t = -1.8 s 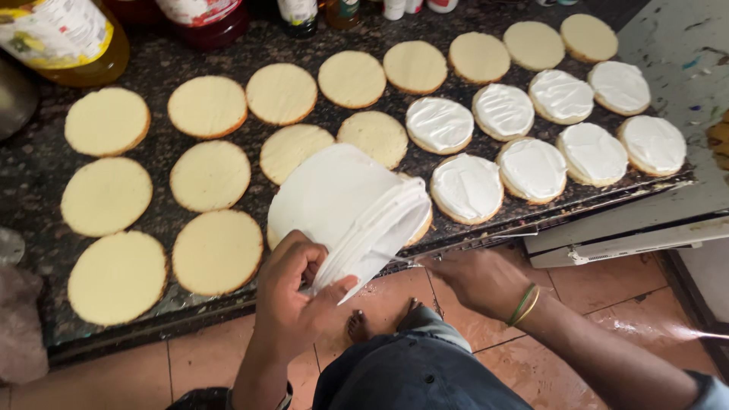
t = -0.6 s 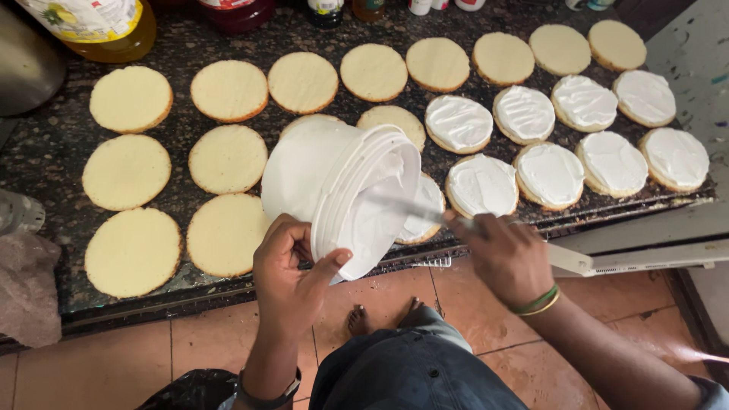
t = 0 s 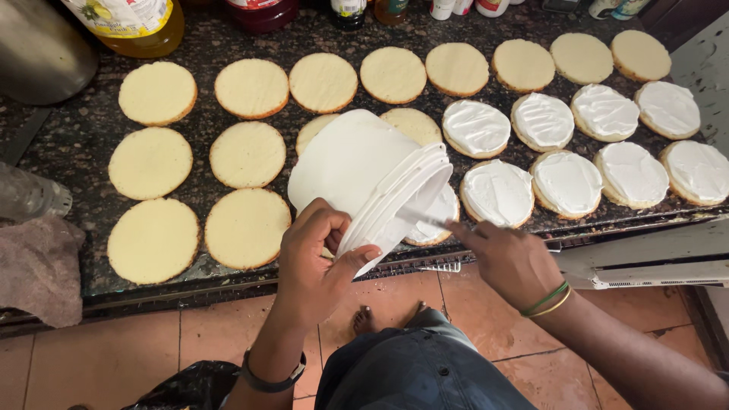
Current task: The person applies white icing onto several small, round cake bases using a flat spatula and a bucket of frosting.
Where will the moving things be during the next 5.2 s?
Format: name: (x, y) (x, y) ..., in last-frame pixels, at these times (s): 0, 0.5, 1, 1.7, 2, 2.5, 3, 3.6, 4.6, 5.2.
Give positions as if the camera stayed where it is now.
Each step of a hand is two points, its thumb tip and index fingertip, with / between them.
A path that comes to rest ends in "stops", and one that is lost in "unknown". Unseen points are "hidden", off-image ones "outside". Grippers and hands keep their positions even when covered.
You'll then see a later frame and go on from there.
white plastic frosting bucket: (367, 188) (357, 178) (300, 187) (308, 201) (310, 203) (318, 206) (295, 216) (303, 215) (319, 215) (322, 193)
flat metal icing spatula: (465, 231) (457, 291) (450, 164) (451, 166) (450, 170) (435, 175) (472, 183) (452, 191) (466, 208) (446, 276)
left hand: (379, 247)/(352, 235) (353, 220)/(334, 211) (260, 229)/(251, 227) (265, 243)/(254, 233) (269, 243)/(257, 233) (272, 244)/(263, 236) (245, 261)/(235, 248) (252, 258)/(242, 247) (262, 253)/(256, 241) (292, 243)/(268, 222)
right hand: (487, 249)/(452, 222) (459, 294)/(437, 294) (447, 178)/(442, 154) (449, 179)/(441, 161) (448, 185)/(439, 165) (437, 186)/(428, 167) (468, 197)/(462, 176) (446, 208)/(442, 183) (462, 219)/(456, 198) (460, 290)/(446, 288)

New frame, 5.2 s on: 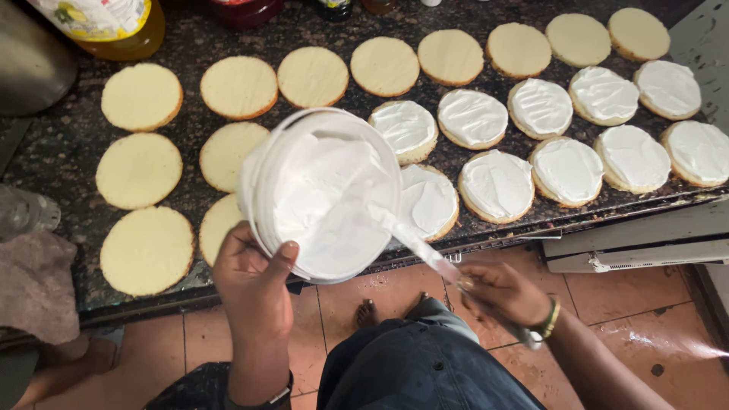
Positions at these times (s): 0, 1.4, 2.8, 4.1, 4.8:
white plastic frosting bucket: (322, 195) (305, 173) (299, 170) (293, 201) (294, 204)
flat metal icing spatula: (451, 273) (426, 251) (453, 252) (437, 179) (466, 163)
left hand: (294, 246)/(270, 225) (318, 229)/(295, 219) (292, 230)/(268, 216) (265, 253)/(244, 243) (265, 252)/(248, 241)
right hand: (466, 287)/(451, 285) (434, 270)/(426, 246) (461, 265)/(440, 256) (436, 186)/(428, 167) (464, 174)/(461, 154)

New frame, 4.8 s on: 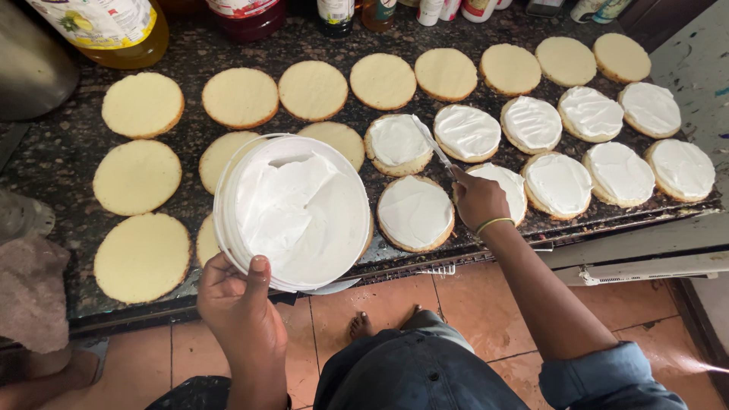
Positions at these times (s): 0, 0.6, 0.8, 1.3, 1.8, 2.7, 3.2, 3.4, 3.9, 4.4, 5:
white plastic frosting bucket: (293, 213) (291, 215) (291, 217) (290, 216) (288, 217) (295, 222) (297, 224) (302, 226) (304, 228) (288, 233) (317, 231)
flat metal icing spatula: (458, 174) (445, 193) (458, 201) (468, 207) (449, 204) (449, 189) (449, 215) (470, 205) (437, 183) (438, 189) (472, 245)
left hand: (264, 260)/(247, 249) (262, 263)/(245, 252) (256, 263)/(241, 253) (250, 265)/(238, 255) (249, 263)/(238, 258) (250, 266)/(238, 253) (252, 266)/(241, 256) (251, 269)/(242, 257) (256, 272)/(244, 256) (240, 282)/(230, 269) (299, 286)/(272, 259)
right hand: (456, 185)/(453, 165) (445, 202)/(436, 182) (453, 207)/(445, 186) (464, 220)/(457, 197) (445, 214)/(441, 191) (444, 201)/(442, 184) (451, 220)/(444, 199) (469, 218)/(462, 198) (436, 196)/(434, 173) (437, 203)/(431, 181) (480, 258)/(469, 229)

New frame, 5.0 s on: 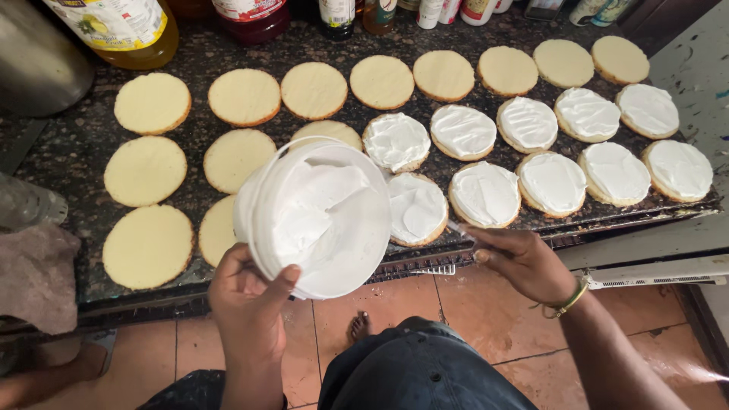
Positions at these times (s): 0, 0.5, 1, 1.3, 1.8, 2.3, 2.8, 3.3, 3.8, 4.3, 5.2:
white plastic frosting bucket: (314, 218) (378, 249) (370, 256) (329, 265) (269, 256) (245, 242) (201, 212) (204, 231) (203, 233) (213, 214) (167, 230)
flat metal icing spatula: (469, 236) (517, 235) (448, 301) (465, 303) (391, 293) (351, 324) (331, 283) (344, 280) (343, 300) (345, 336) (389, 260)
left hand: (295, 269)/(271, 243) (385, 313)/(357, 297) (377, 330)/(348, 320) (319, 328)/(297, 310) (258, 315)/(235, 301) (238, 291)/(216, 277) (212, 269)/(190, 258) (211, 291)/(186, 283) (203, 295)/(181, 283) (205, 270)/(187, 256) (103, 288)/(102, 267)
right hand: (477, 249)/(467, 220) (518, 240)/(468, 217) (459, 318)/(434, 290) (493, 320)/(447, 296) (407, 308)/(369, 293) (366, 335)/(338, 310) (337, 302)/(337, 272) (360, 297)/(329, 276) (353, 308)/(329, 286) (356, 347)/(336, 332) (390, 272)/(381, 255)

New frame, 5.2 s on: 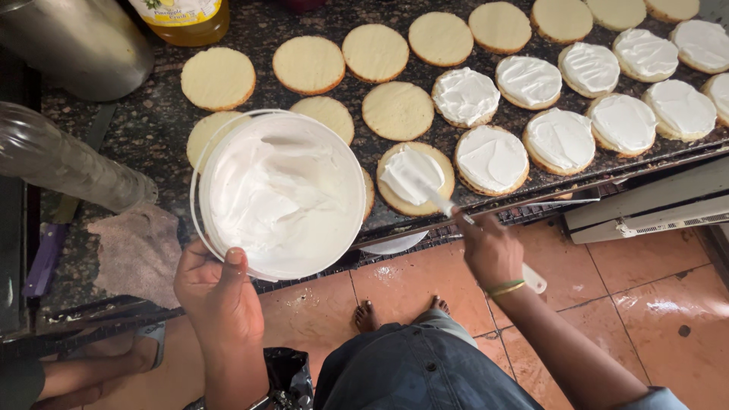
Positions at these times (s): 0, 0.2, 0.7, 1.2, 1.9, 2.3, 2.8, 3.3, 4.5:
white plastic frosting bucket: (281, 195) (285, 196) (297, 205) (302, 206) (306, 208) (314, 219) (300, 210) (296, 223) (362, 222)
flat metal icing spatula: (464, 219) (454, 224) (465, 215) (452, 239) (477, 216) (439, 221) (478, 235) (466, 232) (486, 221)
left hand: (238, 252)/(224, 236) (241, 251)/(229, 236) (250, 255)/(240, 237) (252, 254)/(242, 234) (254, 261)/(247, 243) (262, 267)/(255, 246) (248, 260)/(242, 245) (242, 270)/(237, 258) (357, 284)/(335, 267)
right hand: (465, 230)/(455, 215) (459, 239)/(451, 217) (464, 224)/(455, 205) (462, 253)/(455, 230) (478, 241)/(476, 224) (440, 236)/(433, 211) (477, 244)/(471, 222) (464, 247)/(459, 223) (474, 230)/(434, 215)

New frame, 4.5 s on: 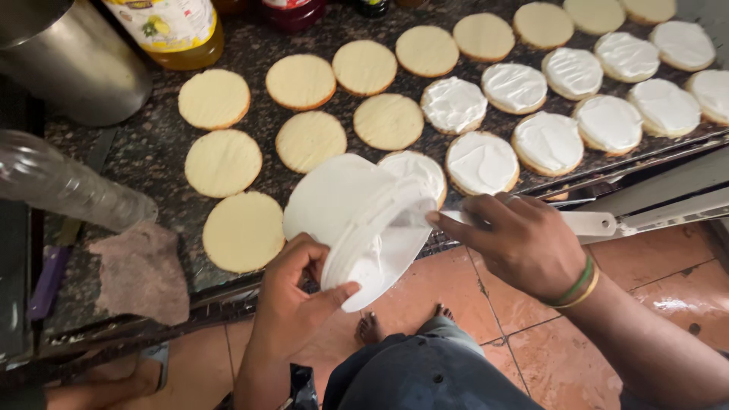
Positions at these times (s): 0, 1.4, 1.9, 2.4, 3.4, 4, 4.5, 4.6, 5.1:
white plastic frosting bucket: (360, 225) (346, 192) (356, 193) (324, 174) (320, 189) (327, 172) (271, 198) (276, 206) (281, 214)
flat metal icing spatula: (484, 221) (432, 271) (433, 259) (430, 250) (417, 258) (432, 284) (442, 128) (439, 132) (435, 146)
left hand: (357, 287)/(335, 271) (355, 259)/(330, 250) (357, 261)/(331, 253) (327, 230)/(308, 231) (332, 251)/(308, 241) (325, 241)/(306, 222) (238, 264)/(227, 247) (241, 273)/(232, 256) (243, 278)/(234, 264)
right hand: (473, 231)/(431, 216) (441, 294)/(408, 262) (439, 268)/(414, 243) (441, 272)/(422, 261) (428, 280)/(401, 260) (441, 290)/(413, 280) (442, 146)/(440, 125) (440, 145)/(435, 125) (431, 154)/(425, 135)

